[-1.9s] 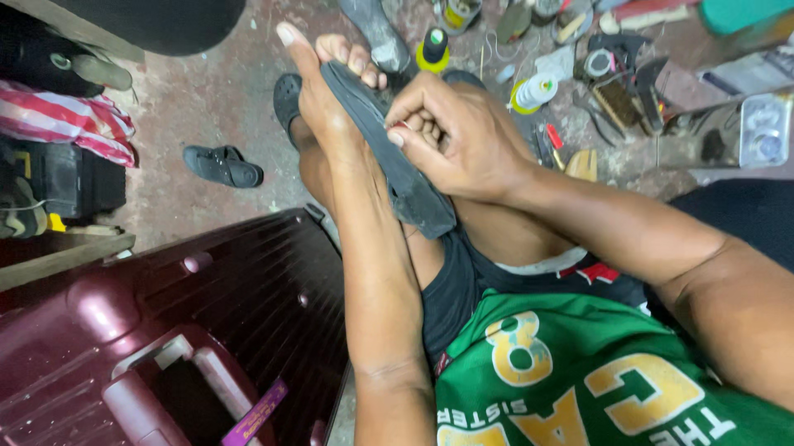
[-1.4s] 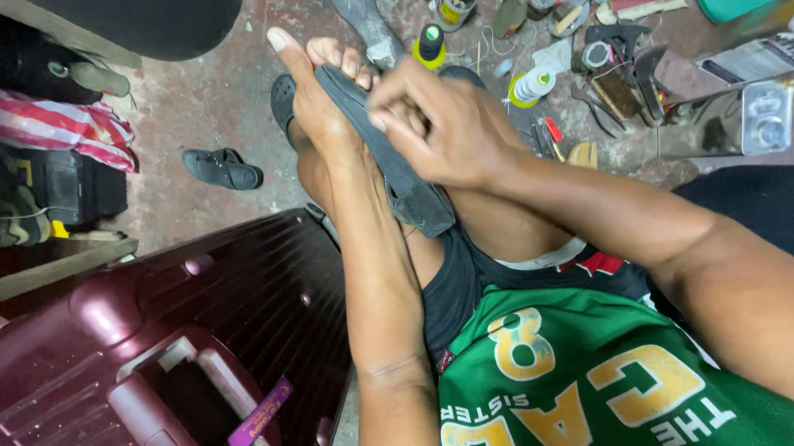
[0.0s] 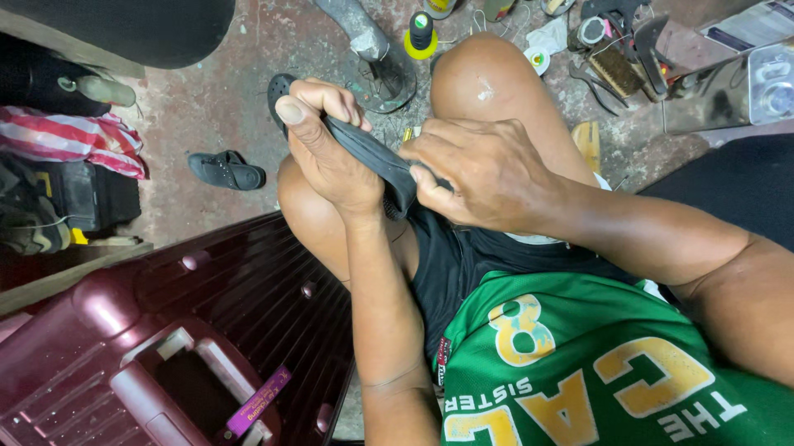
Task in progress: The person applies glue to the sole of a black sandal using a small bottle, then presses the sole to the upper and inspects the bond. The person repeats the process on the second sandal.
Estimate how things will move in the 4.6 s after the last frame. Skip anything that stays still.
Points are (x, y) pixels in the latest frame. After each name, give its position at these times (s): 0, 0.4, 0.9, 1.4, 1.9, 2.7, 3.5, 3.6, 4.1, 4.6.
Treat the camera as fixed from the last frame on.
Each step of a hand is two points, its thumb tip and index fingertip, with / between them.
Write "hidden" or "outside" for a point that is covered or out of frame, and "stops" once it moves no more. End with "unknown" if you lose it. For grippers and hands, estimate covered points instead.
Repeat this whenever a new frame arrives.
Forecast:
black thong sandal with studded strap: (378, 161) (381, 164) (400, 161) (408, 159) (393, 179) (395, 193) (413, 154) (415, 154) (376, 133) (403, 104)
left hand: (281, 114)/(342, 118) (286, 123)/(345, 122) (358, 166)/(384, 126) (368, 161)/(389, 117) (272, 180)/(339, 134) (258, 112)/(322, 104) (296, 111)/(341, 106) (296, 126)/(340, 97) (272, 108)/(298, 89) (368, 120)/(325, 71)
right hand: (416, 175)/(407, 154) (423, 176)/(408, 160) (422, 176)/(416, 155) (432, 173)/(427, 156) (441, 212)/(422, 134) (438, 217)/(457, 199) (494, 134)/(439, 205) (497, 132)/(452, 209) (456, 159)/(434, 156) (475, 126)/(462, 129)

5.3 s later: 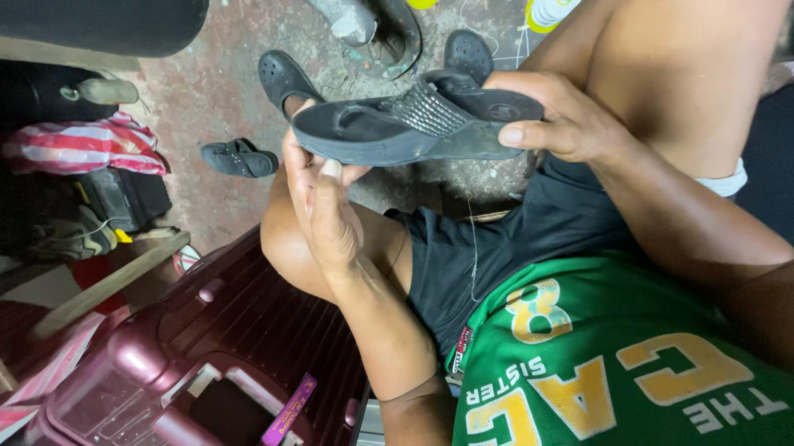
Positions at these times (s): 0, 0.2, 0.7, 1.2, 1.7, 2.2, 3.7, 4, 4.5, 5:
black thong sandal with studded strap: (416, 124) (428, 127) (430, 125) (424, 123) (391, 59) (365, 84) (367, 141) (360, 134) (354, 134) (388, 137)
left hand: (333, 164)/(308, 112) (345, 177)/(324, 132) (352, 176)/(326, 132) (356, 167)/(324, 128) (347, 155)/(309, 112) (444, 128)/(422, 95) (358, 183)/(322, 144) (370, 176)/(334, 132) (350, 169)/(310, 162) (238, 297)/(236, 281)
right hand: (508, 139)/(487, 115) (513, 141)/(492, 113) (518, 122)/(491, 109) (513, 119)/(487, 98) (513, 74)/(490, 104) (469, 120)/(463, 114) (427, 190)/(429, 130) (429, 176)/(424, 141) (425, 161)/(442, 126) (425, 154)/(440, 167)

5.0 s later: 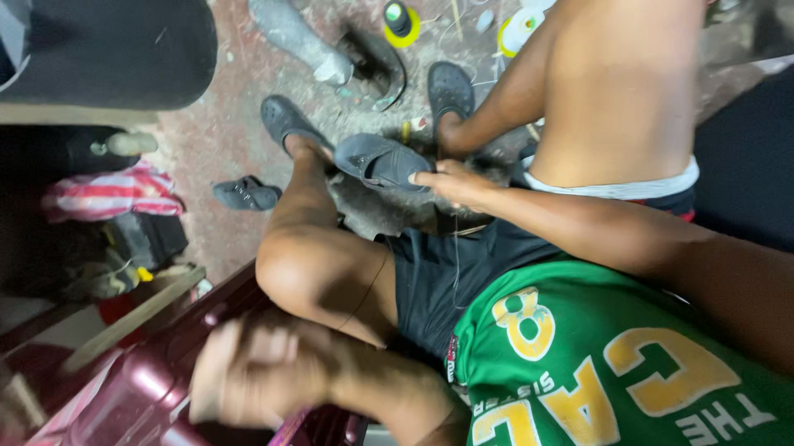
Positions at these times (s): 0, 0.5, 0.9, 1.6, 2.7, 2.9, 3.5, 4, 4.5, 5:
black thong sandal with studded strap: (385, 165) (402, 168) (395, 179) (263, 89) stops
black thong sandal with studded strap: (247, 195) (247, 195) (247, 195) (247, 195) (246, 186) (247, 183) (222, 156) (258, 114) (337, 63) (347, 114)
left hand: (239, 320)/(237, 305) (385, 206)/(384, 194) (416, 178)/(415, 162) (208, 302)/(196, 282) (243, 176)/(265, 169) (245, 177)/(267, 170) (263, 187)/(275, 172) (315, 234)/(305, 191) (343, 181)/(296, 148) (335, 167)/(261, 131)
right hand: (415, 179)/(431, 190) (411, 182)/(430, 193) (401, 186)/(418, 198) (509, 163)/(494, 140) (559, 140)/(558, 138) (571, 144)/(569, 141) (569, 104)/(563, 95) (449, 125)/(427, 73) (363, 106)/(358, 70) (383, 114)/(361, 131)

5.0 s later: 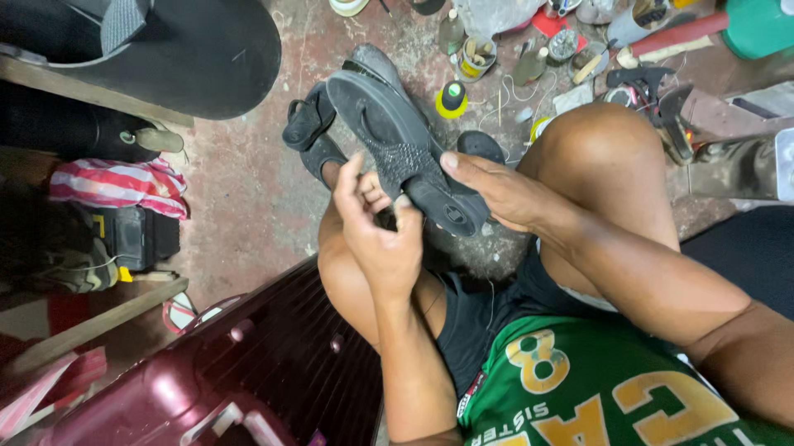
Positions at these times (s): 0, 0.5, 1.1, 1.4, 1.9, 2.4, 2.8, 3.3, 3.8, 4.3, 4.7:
black thong sandal with studded strap: (403, 151) (399, 120) (412, 128) (413, 134) (405, 147) (391, 153) (406, 148) (423, 147) (398, 201) (413, 198) (412, 187)
left hand: (406, 197)/(353, 153) (395, 197)/(391, 188) (426, 177)/(420, 174) (439, 173)/(438, 172) (425, 182)/(443, 199) (404, 198)/(435, 202) (393, 202)/(427, 209) (365, 217)/(387, 210) (339, 217)/(386, 165) (360, 205)/(400, 176) (359, 204)/(387, 171)
right hand: (450, 160)/(420, 170) (432, 183)/(439, 111) (445, 183)/(451, 108) (452, 179)/(448, 112) (456, 180)/(445, 120) (451, 182)/(435, 140) (440, 178)/(421, 167) (483, 143)/(432, 180) (455, 193)/(418, 229) (458, 193)/(422, 228) (446, 206)/(415, 203)

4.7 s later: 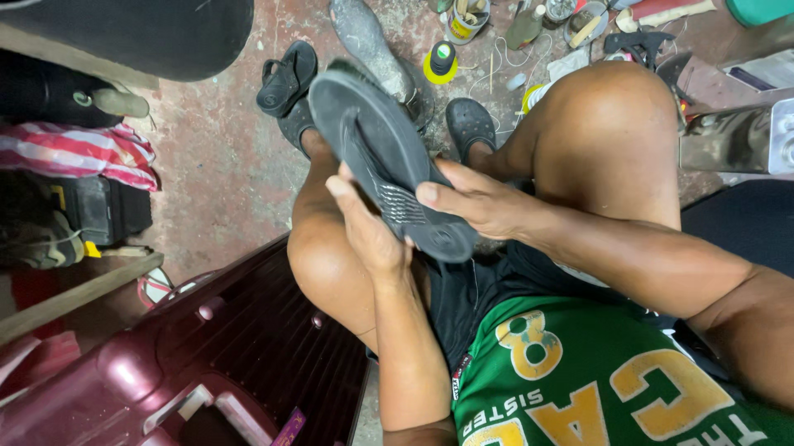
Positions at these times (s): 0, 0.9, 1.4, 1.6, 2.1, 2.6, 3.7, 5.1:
black thong sandal with studded strap: (390, 165) (345, 134) (363, 147) (407, 166) (471, 185) (469, 188) (452, 217) (449, 226)
left hand: (329, 184)/(362, 147) (346, 194)/(371, 136) (379, 208)/(385, 140) (406, 226)/(410, 160) (441, 227)/(385, 144) (464, 215)/(443, 199) (449, 234)/(434, 237) (452, 246)/(438, 224)
right hand: (425, 187)/(393, 182) (437, 147)/(427, 82) (504, 162)/(499, 92) (522, 159)/(524, 60) (516, 190)/(533, 169) (496, 203)/(512, 175) (469, 232)/(490, 204) (472, 245)/(486, 220)

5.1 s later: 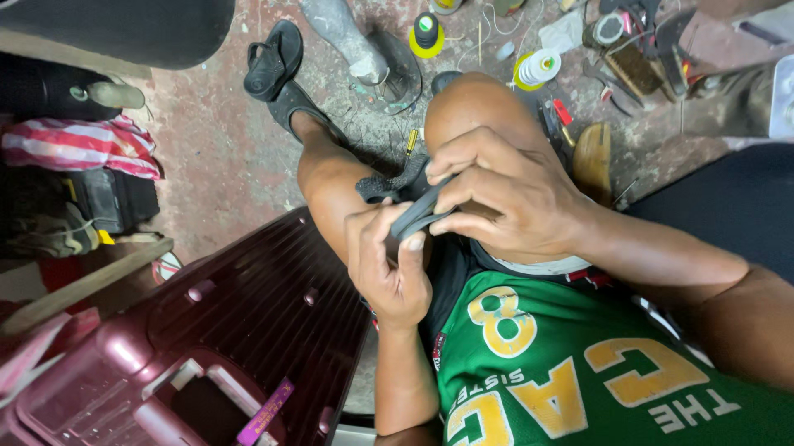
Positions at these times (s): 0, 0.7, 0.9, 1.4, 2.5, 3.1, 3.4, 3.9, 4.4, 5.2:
black thong sandal with studded strap: (416, 208) (415, 212) (413, 214) (394, 249) (435, 212) (428, 255) (444, 286) (445, 289) (440, 282) (464, 169)
left hand: (419, 228)/(405, 207) (427, 234)/(408, 223) (415, 244)/(397, 234) (368, 281)/(353, 255) (321, 238)/(318, 197) (369, 277)/(338, 236) (379, 320)/(368, 276) (375, 305)/(372, 271) (365, 287)/(354, 257) (441, 230)/(446, 211)
right hand: (441, 227)/(451, 201) (437, 239)/(456, 211) (428, 245)/(434, 202) (418, 283)/(397, 239) (436, 149)/(411, 171) (399, 198)/(403, 203) (399, 237)/(406, 235) (404, 241)/(409, 238) (393, 237)/(411, 238) (474, 111)/(409, 153)

